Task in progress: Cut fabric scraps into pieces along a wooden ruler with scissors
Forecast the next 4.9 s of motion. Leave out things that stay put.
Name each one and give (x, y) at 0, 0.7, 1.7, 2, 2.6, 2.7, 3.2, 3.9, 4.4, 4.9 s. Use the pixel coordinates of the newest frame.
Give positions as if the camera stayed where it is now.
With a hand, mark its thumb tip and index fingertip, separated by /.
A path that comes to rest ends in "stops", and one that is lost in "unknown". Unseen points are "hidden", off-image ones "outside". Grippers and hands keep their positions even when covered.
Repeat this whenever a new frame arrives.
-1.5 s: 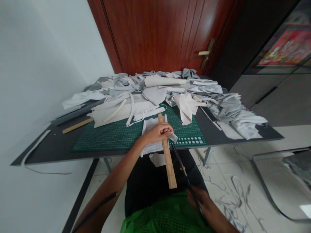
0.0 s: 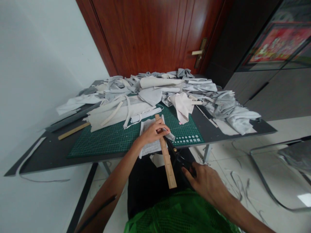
black tailor's scissors: (176, 153) (177, 152) (183, 154) (182, 153) (176, 148) (176, 148) (176, 148) (174, 147) (176, 147) (173, 143)
left hand: (171, 132)/(170, 133) (171, 130)/(169, 132) (168, 125)/(167, 126) (169, 127)/(168, 128) (168, 126)/(168, 126) (168, 125)/(167, 126) (167, 124)/(166, 125) (163, 120)/(162, 123) (162, 119)/(164, 122) unknown
right hand: (187, 170)/(189, 169) (186, 165)/(194, 173) (191, 170)/(200, 177) (187, 167)/(195, 173) (184, 162)/(192, 168) (184, 162)/(192, 168) (185, 163)/(192, 169) (180, 160)/(188, 167) (182, 159)/(189, 167) (179, 155)/(187, 161)

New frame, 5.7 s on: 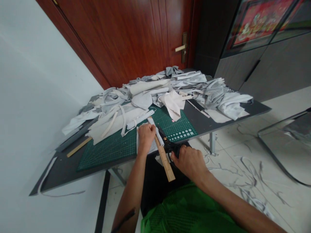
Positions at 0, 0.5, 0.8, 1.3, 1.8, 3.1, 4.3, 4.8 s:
black tailor's scissors: (167, 141) (165, 142) (165, 139) (163, 136) (160, 131) (187, 121) (171, 115) (170, 116)
narrow light grey fabric strip: (156, 131) (156, 131) (156, 131) (157, 132) (157, 132) (163, 115) stops
left hand: (153, 125)/(153, 132) (152, 126)/(153, 131) (152, 125)/(153, 131) (152, 125)/(154, 130) (152, 126)/(154, 131) (162, 137)/(156, 124) (161, 162)/(160, 142) (154, 155)/(160, 144)
right hand: (175, 151)/(183, 153) (174, 151)/(180, 154) (172, 149)/(180, 152) (169, 144)/(177, 147) (166, 137)/(173, 139) (188, 135)/(196, 142) (171, 124)/(179, 130) (171, 123)/(179, 130)

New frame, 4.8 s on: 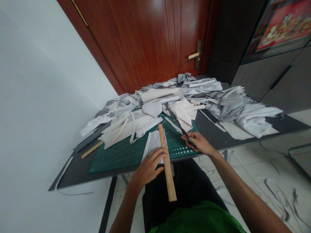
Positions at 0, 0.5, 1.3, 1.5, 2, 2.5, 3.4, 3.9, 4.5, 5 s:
black tailor's scissors: (181, 127) (179, 127) (161, 124) (161, 124) (167, 123) (160, 126) (182, 118) (189, 117) (202, 162) (191, 158)
wooden ruler: (167, 161) (170, 159) (170, 154) (170, 154) (171, 154) (172, 155) (190, 141) (184, 142) stops
light grey square fabric piece: (155, 148) (156, 146) (161, 144) (160, 144) (157, 146) (157, 145) stops
narrow light grey fabric strip: (174, 126) (174, 126) (174, 126) (174, 126) (174, 126) (174, 126) (172, 127) (162, 135) stops
left hand: (161, 166)/(169, 156) (167, 162)/(173, 154) (161, 147)/(165, 139) (159, 147)/(163, 139) (142, 151)/(149, 142) (144, 149)/(149, 141) (147, 151)/(150, 143) (149, 153)/(153, 145) (150, 154)/(154, 153) (163, 152)/(168, 150)
right hand: (182, 136)/(190, 143) (182, 136)/(190, 144) (170, 141)/(177, 147) (163, 140)/(171, 150) (166, 139)/(174, 149) (165, 143)/(175, 147) (185, 128)/(192, 135) (187, 129)/(196, 135) (213, 175)/(211, 166) (215, 172)/(218, 166)

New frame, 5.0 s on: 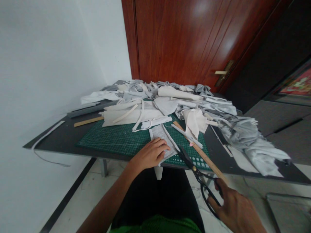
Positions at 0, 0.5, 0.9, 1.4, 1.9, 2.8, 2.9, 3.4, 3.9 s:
black tailor's scissors: (195, 170) (190, 170) (194, 171) hidden hidden (224, 139) stops
wooden ruler: (200, 151) (200, 151) (200, 151) (200, 151) (200, 151) (183, 168) (179, 161) (178, 155) (179, 156)
left hand: (164, 152)/(170, 152) (161, 155)/(169, 154) (165, 153)/(168, 154) (166, 151)/(171, 148) (165, 151)/(172, 147) (150, 140)/(155, 133) (150, 140)/(153, 132) (156, 145)/(160, 140) (162, 150)/(168, 144)
right hand: (211, 192)/(214, 187) (206, 191)/(209, 183) (211, 193)/(214, 188) unknown

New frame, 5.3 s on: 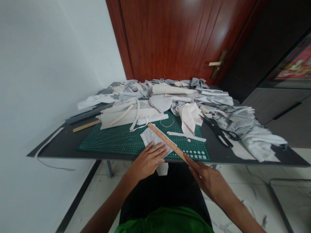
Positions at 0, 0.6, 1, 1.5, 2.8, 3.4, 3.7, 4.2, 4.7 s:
black tailor's scissors: (218, 130) (218, 130) (217, 129) (218, 129) hidden (230, 125) (215, 161) (204, 166) (204, 164)
wooden ruler: (175, 148) (176, 152) (178, 153) stops
light grey square fabric piece: (156, 142) (158, 151) stops
left hand: (163, 161)/(171, 152) (169, 156)/(171, 147) (168, 155)/(171, 147) (167, 155)/(170, 146) (166, 155)/(170, 146) (169, 145)/(168, 148) (167, 145)/(173, 141) (169, 145)/(173, 143) (169, 145)/(173, 144)
right hand: (193, 168)/(184, 155) (197, 173)/(188, 159) (220, 140)/(220, 135) (222, 137)/(226, 137) unknown

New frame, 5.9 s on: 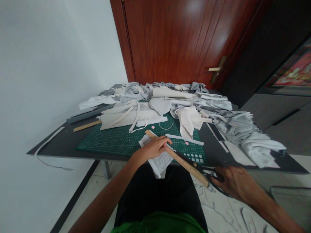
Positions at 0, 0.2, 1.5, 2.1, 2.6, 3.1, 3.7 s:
black tailor's scissors: (198, 167) (198, 167) (194, 163) (192, 160) (191, 160) (188, 158) (188, 157)
right hand: (212, 175)/(217, 177) (212, 175)/(218, 177) (208, 169)/(216, 175) (205, 167)/(214, 171) (203, 166)/(212, 170) (201, 164)/(210, 168) (200, 163)/(210, 168)

